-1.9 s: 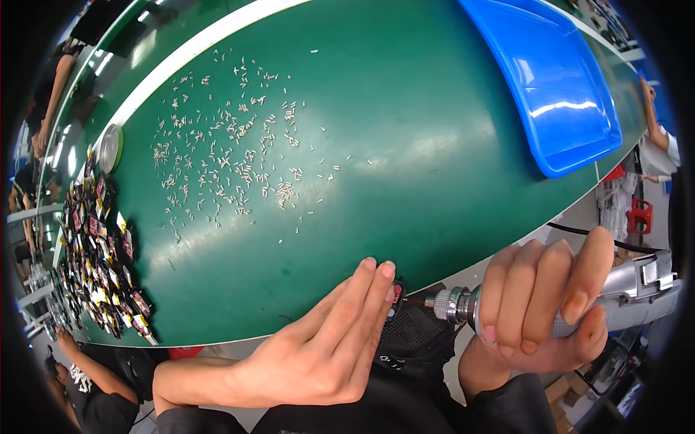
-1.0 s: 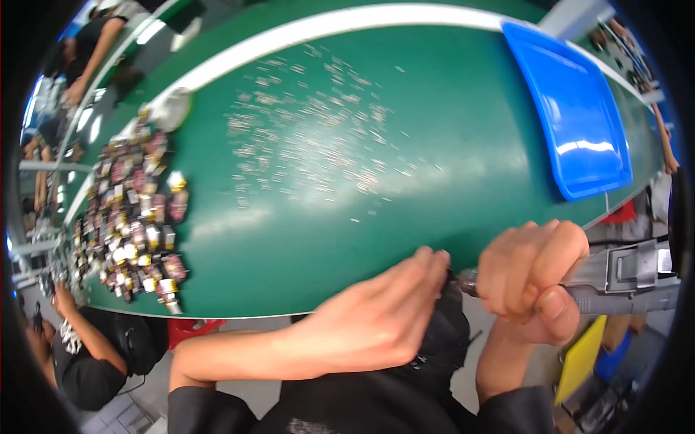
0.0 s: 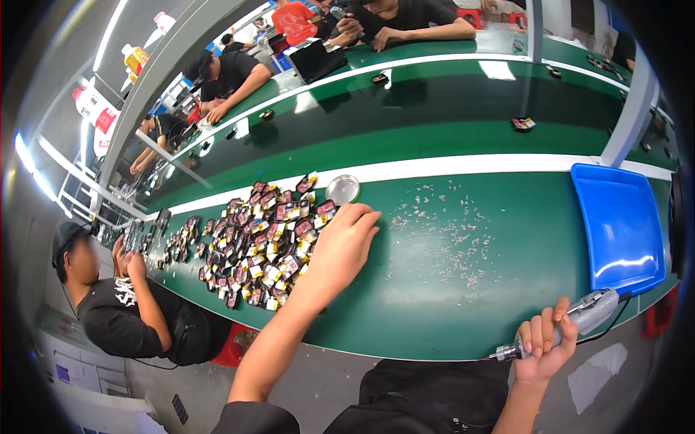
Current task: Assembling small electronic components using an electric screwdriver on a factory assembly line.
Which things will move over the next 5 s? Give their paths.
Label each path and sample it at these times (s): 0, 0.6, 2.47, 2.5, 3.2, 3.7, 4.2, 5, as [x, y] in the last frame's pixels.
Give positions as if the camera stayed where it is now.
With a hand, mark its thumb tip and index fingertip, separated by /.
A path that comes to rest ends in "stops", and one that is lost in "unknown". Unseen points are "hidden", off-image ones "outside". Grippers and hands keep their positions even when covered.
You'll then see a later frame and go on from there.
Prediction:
silver electric screwdriver: [565, 323] [568, 327] [565, 356] [567, 354] [571, 329] [570, 329] [554, 365] [561, 365]
small black and pink electronic component: [523, 124] [523, 124] [523, 124] [523, 124] [479, 124] [488, 136] [517, 340] [510, 344]
left hand: [373, 228]/[376, 213] [389, 232]/[389, 229] [471, 353]/[480, 341] [469, 345]/[479, 329] [478, 143]/[465, 125] [472, 147]/[481, 129] [466, 353]/[501, 334] [475, 364]/[495, 343]
right hand: [567, 314]/[561, 317] [566, 318]/[559, 321] [587, 342]/[577, 344] [587, 341]/[578, 342] [562, 321]/[553, 321] [558, 324]/[549, 326] [549, 364]/[542, 365] [546, 368]/[542, 363]

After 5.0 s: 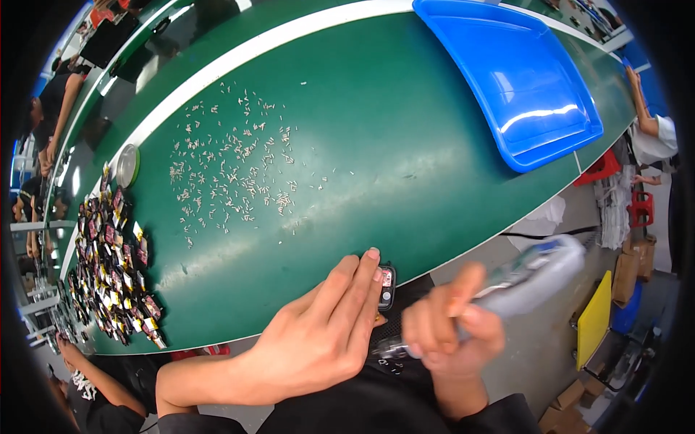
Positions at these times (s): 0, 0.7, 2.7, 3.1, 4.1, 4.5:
silver electric screwdriver: [494, 295] [518, 245] [511, 276] stops
small black and pink electronic component: [384, 286] [386, 270] [390, 281] stops
left hand: [357, 311]/[370, 278] [360, 308]/[370, 283] [372, 312]/[380, 278] [379, 309]/[379, 280] [374, 310]/[380, 280] [383, 317]/[380, 283]
right hand: [468, 304]/[458, 297] [554, 228]/[537, 232] [564, 251]/[548, 257] [571, 254]/[556, 259] [563, 258]/[550, 268] [569, 253]/[556, 262]

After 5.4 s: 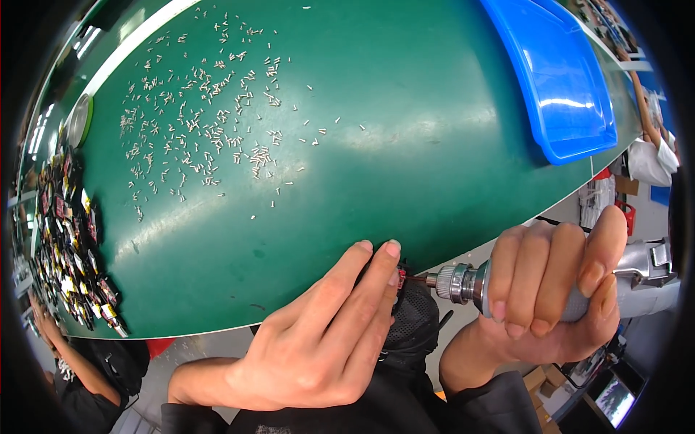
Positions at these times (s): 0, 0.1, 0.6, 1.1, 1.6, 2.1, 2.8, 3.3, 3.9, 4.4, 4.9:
silver electric screwdriver: [565, 286] [572, 291] [608, 344] [564, 240] [522, 209] [516, 214] [528, 235] [525, 363] [541, 353] [541, 259] [517, 216]
small black and pink electronic component: [400, 280] [402, 281] [403, 274] [137, 279] [80, 211] hidden hidden hidden hidden hidden hidden
left hand: [374, 305]/[376, 275] [376, 304]/[377, 275] [363, 306]/[375, 273] [169, 289]/[112, 267] [81, 209]/[71, 192] [121, 119]/[123, 109] [284, 333]/[284, 334] [296, 394]/[329, 390] [346, 349]/[337, 350] [191, 268]/[202, 286] outside
right hand: [614, 277]/[593, 276] [613, 291]/[590, 283] [533, 357]/[535, 311] [575, 233]/[563, 220] [516, 201]/[505, 196] [515, 202]/[504, 199] [539, 210]/[527, 212] [578, 335]/[578, 341] [575, 345]/[569, 341] [561, 234]/[552, 234] [506, 204]/[491, 202]

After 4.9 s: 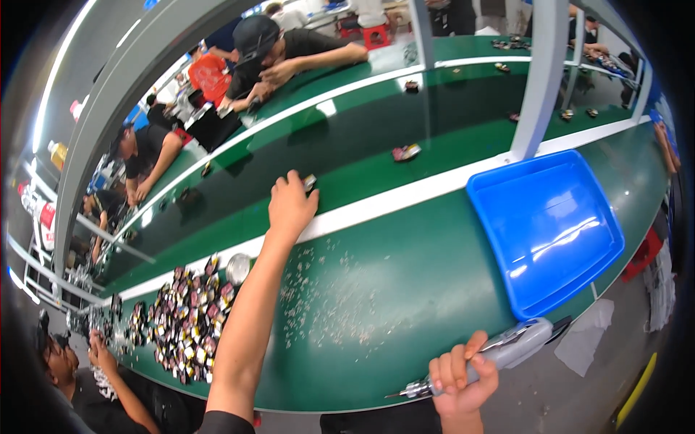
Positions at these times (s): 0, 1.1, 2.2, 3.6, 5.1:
silver electric screwdriver: [486, 359] [468, 407] [483, 383] [480, 362] [478, 383]
small black and pink electronic component: [308, 183] [408, 396] [401, 387] [171, 346] hidden
left hand: [314, 194]/[297, 177] [392, 399]/[405, 382] [384, 410]/[399, 393] [189, 347]/[176, 326] [345, 407]/[342, 407]
right hand: [480, 354]/[470, 355] [463, 401]/[455, 402] [508, 377]/[492, 377] [477, 356]/[473, 357] [480, 372]/[469, 372]

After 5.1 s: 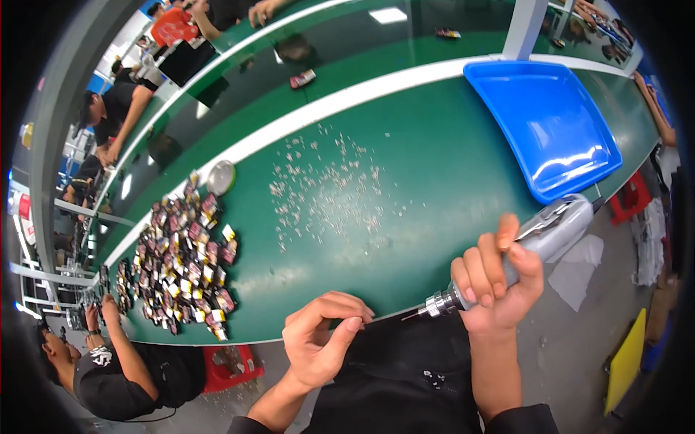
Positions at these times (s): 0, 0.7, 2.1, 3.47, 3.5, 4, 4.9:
silver electric screwdriver: [519, 258] [509, 297] [515, 246] [487, 294] [484, 297] [452, 313] [497, 261]
small black and pink electronic component: [302, 78] [302, 78] [302, 78] [389, 291] [390, 292] [395, 291] [403, 300]
left hand: [360, 317]/[356, 317] [374, 338]/[389, 340] [269, 130]/[264, 120] [367, 317]/[382, 286] [370, 318]/[383, 285] [381, 307]/[386, 285] [380, 324]/[392, 301]
right hand: [517, 245]/[507, 244] [534, 280]/[521, 277] [513, 233]/[505, 235] [484, 295]/[476, 291] [479, 300]/[471, 296] [420, 321]/[417, 317] [507, 248]/[493, 254]

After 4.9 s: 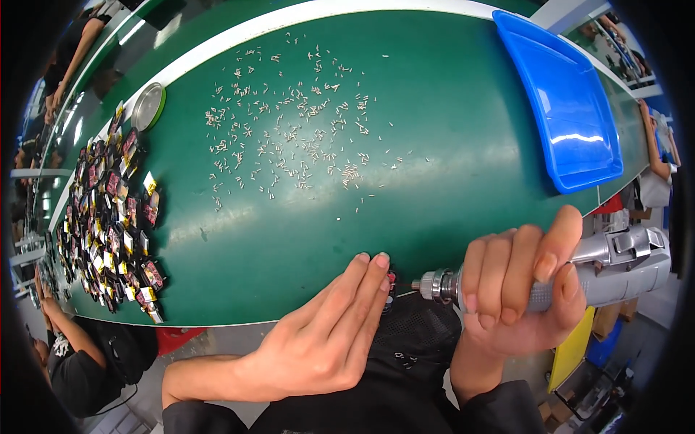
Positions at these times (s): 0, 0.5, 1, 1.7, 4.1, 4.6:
silver electric screwdriver: [554, 279] [547, 274] [559, 310] [512, 209] [522, 220] [546, 290]
left hand: [352, 310]/[371, 283] [353, 315]/[372, 284] [352, 318]/[367, 280] [81, 227]/[68, 213] [273, 246]/[276, 237] [334, 323]/[346, 329]
right hand: [573, 267]/[546, 264] [554, 274]/[533, 267] [440, 311]/[456, 287] [520, 178]/[506, 183] [531, 191]/[521, 196] [574, 257]/[565, 266]

